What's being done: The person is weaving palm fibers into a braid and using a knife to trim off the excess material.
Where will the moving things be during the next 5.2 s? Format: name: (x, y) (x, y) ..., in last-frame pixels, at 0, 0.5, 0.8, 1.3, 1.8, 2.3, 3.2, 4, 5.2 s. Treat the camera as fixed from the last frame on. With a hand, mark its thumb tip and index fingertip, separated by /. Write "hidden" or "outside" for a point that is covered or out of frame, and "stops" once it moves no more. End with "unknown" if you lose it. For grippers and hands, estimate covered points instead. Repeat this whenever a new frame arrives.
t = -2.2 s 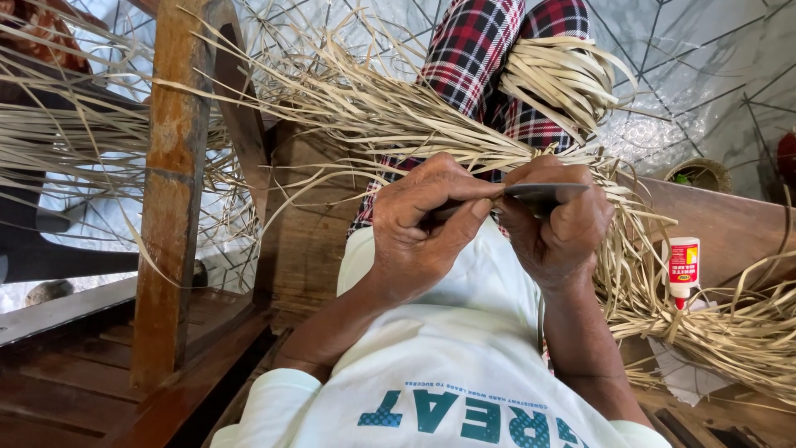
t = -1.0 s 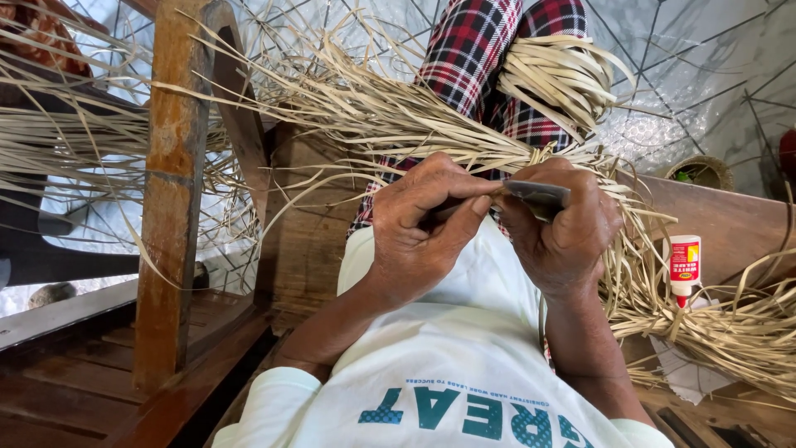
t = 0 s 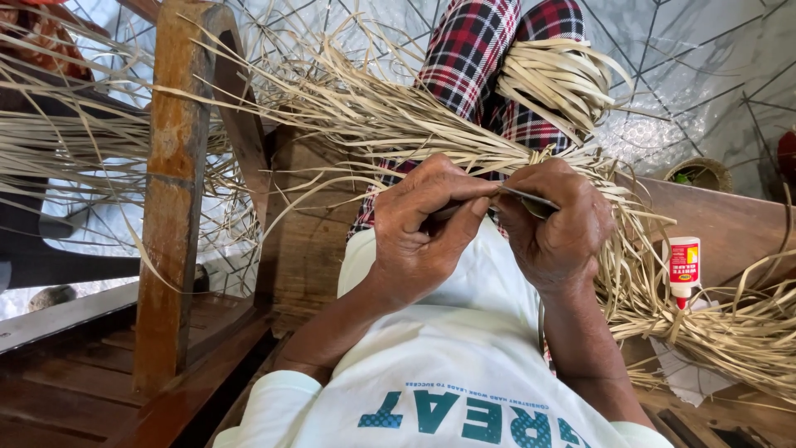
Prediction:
knife with yellow-green handle: (532, 202) (528, 194) (526, 197) (528, 187) (527, 189) (536, 197) (566, 253) (506, 216) (506, 216)
single dried palm strip: (498, 190) (494, 189) (494, 185) (492, 188) (491, 195) (502, 195) (502, 192) (517, 202) (510, 188)
left hand: (489, 203)/(497, 188) (486, 204)/(493, 187) (486, 200)/(493, 186) (485, 202)/(494, 189) (485, 206)/(496, 196) (493, 206)/(502, 197) (488, 201)/(500, 191) (499, 207)/(508, 201) (499, 193)/(500, 186)
right hand: (490, 192)/(526, 183) (488, 188)/(518, 182) (488, 188)/(518, 178) (488, 183)/(511, 177) (490, 195)/(513, 189) (490, 195)/(526, 187) (468, 209)/(476, 218) (538, 226)/(537, 216) (527, 195)/(525, 192)

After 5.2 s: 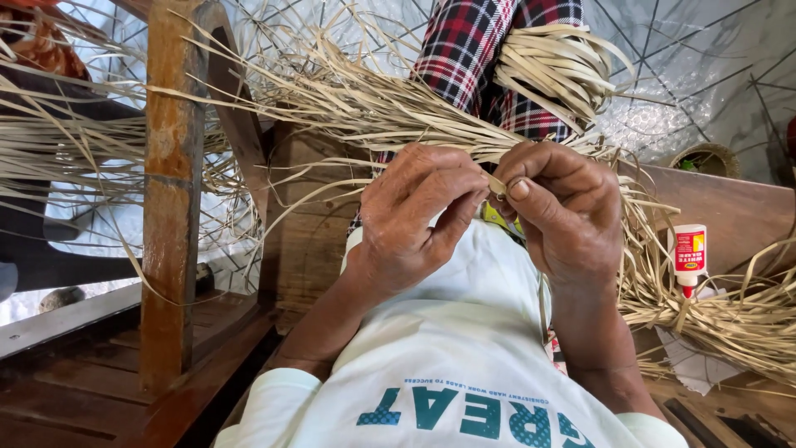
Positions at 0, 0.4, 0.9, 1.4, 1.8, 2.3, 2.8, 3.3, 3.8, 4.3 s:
single dried palm strip: (495, 184) (493, 179) (488, 172) (497, 177) (497, 174) (509, 179) (507, 181) (499, 178) (494, 159) (511, 151)
left hand: (485, 190)/(485, 182) (497, 203)/(489, 179) (484, 186)/(492, 180) (496, 188)/(496, 188) (495, 184)/(498, 187) (468, 179)/(474, 183) (488, 188)/(491, 188) (456, 181)/(466, 181) (411, 155)/(412, 158) (333, 127)/(334, 131)
right hand: (513, 190)/(511, 188) (500, 197)/(501, 189) (500, 183)/(494, 188) (510, 200)/(500, 185) (513, 187)/(506, 190) (542, 195)/(534, 196) (537, 183)/(529, 179) (537, 188)/(538, 193) (603, 182)/(611, 187) (710, 186)/(720, 179)

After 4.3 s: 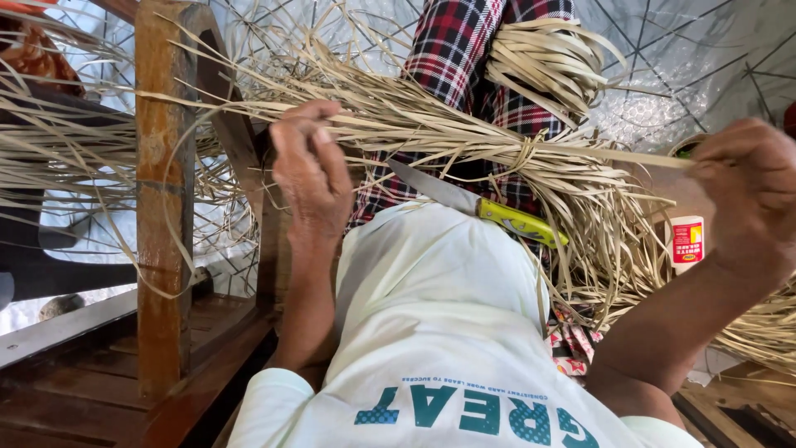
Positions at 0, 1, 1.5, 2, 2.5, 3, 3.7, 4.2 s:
single dried palm strip: (498, 141) (523, 191) (367, 153) (294, 154) (388, 172) (413, 156) (413, 150) (461, 140)
left hand: (317, 123)/(318, 127) (481, 185)/(496, 189) (346, 140)/(348, 151) (348, 137)/(356, 147) (458, 177)/(458, 180) (393, 153)/(396, 167) (387, 151)/(383, 143) (438, 151)/(451, 145)
right hand: (699, 169)/(708, 162) (676, 169)/(686, 175) unknown

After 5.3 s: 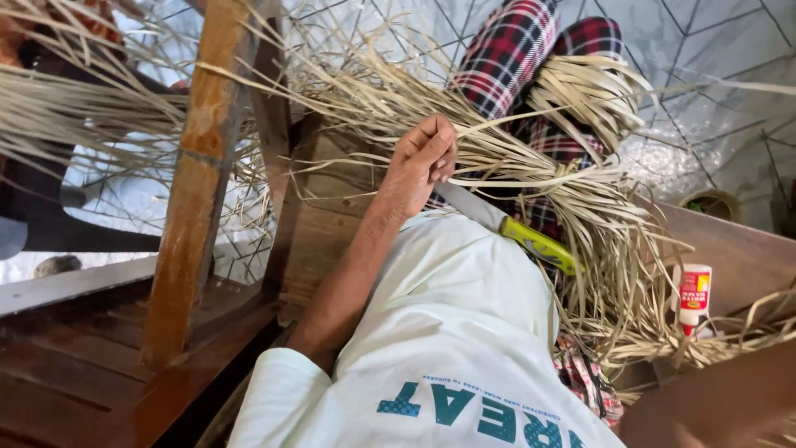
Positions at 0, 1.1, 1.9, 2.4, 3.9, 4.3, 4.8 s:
knife with yellow-green handle: (502, 224) (616, 231) (605, 181) outside (770, 180) (636, 180) (694, 195)
single dried palm strip: (510, 118) (571, 69) (606, 145) (593, 156) (599, 162) (606, 138) (538, 158)
left hand: (448, 126)/(450, 143) (506, 93)/(504, 92) (553, 160)/(549, 168) (472, 106)/(472, 115) (542, 123)/(548, 128) (576, 143)/(569, 165) (479, 152)/(483, 158)
right hand: (780, 249)/(758, 211) (567, 231)/(557, 209) (549, 156)/(547, 159) (725, 193)/(718, 193) (740, 132)/(708, 146) (564, 162)/(567, 158) (597, 161)/(592, 167)

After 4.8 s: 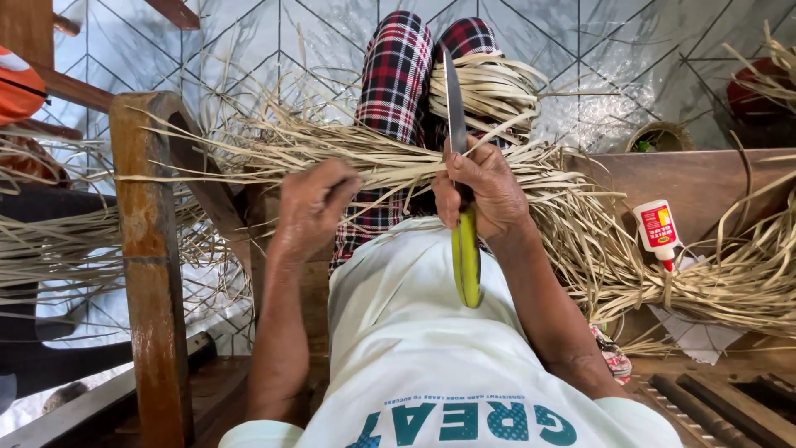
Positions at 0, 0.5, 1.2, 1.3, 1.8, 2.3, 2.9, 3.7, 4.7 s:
knife with yellow-green handle: (461, 184) (578, 190) (431, 191) (428, 193) (482, 194) (601, 203) (428, 195) (571, 195) (458, 191)
single dried palm strip: (404, 169) (365, 166) (300, 192) (288, 186) (353, 199) (407, 176) (402, 174) (392, 181) (489, 144)
left hand: (358, 178)/(361, 183) (146, 157)/(150, 167) (408, 175)/(409, 184) (402, 183)/(397, 197) (283, 206)/(281, 225) (229, 186)/(226, 195) (407, 180)/(401, 196) (228, 191)/(230, 198) (438, 181)/(438, 192)
right hand: (448, 159)/(449, 165) (594, 158)/(583, 168) (415, 176)/(422, 188) (413, 180)/(421, 190) (479, 170)/(480, 180) (634, 158)/(630, 155) (417, 179)/(413, 175) (590, 156)/(576, 174) (443, 187)/(449, 191)

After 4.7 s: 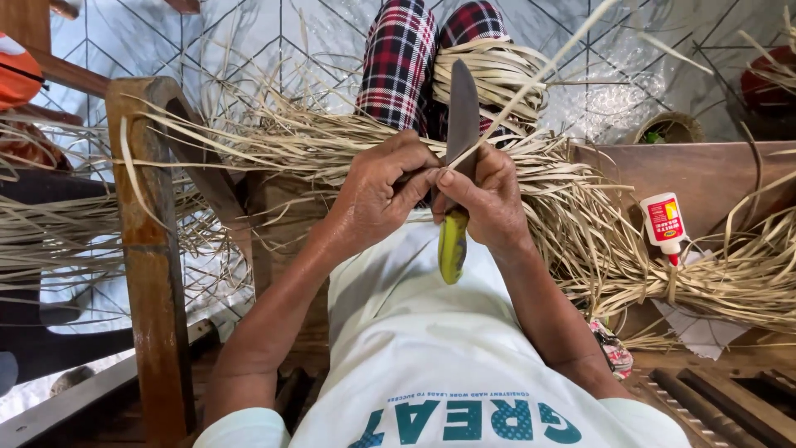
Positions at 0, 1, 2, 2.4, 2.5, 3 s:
knife with yellow-green handle: (459, 180) (577, 192) (431, 199) (420, 171) (428, 165) (424, 189)
single dried palm strip: (491, 131) (443, 167) (473, 142) (447, 134) (452, 129) (441, 131)
left hand: (438, 170)/(438, 181) (238, 161)/(230, 187) (371, 154)/(378, 146) (384, 156)/(384, 141) (370, 148)/(377, 152) (388, 178)/(385, 190)
right hand: (443, 176)/(449, 180) (584, 165)/(574, 153) (416, 181)/(423, 200) (405, 144)/(402, 143) (414, 137)/(416, 143) (410, 173)/(412, 179)

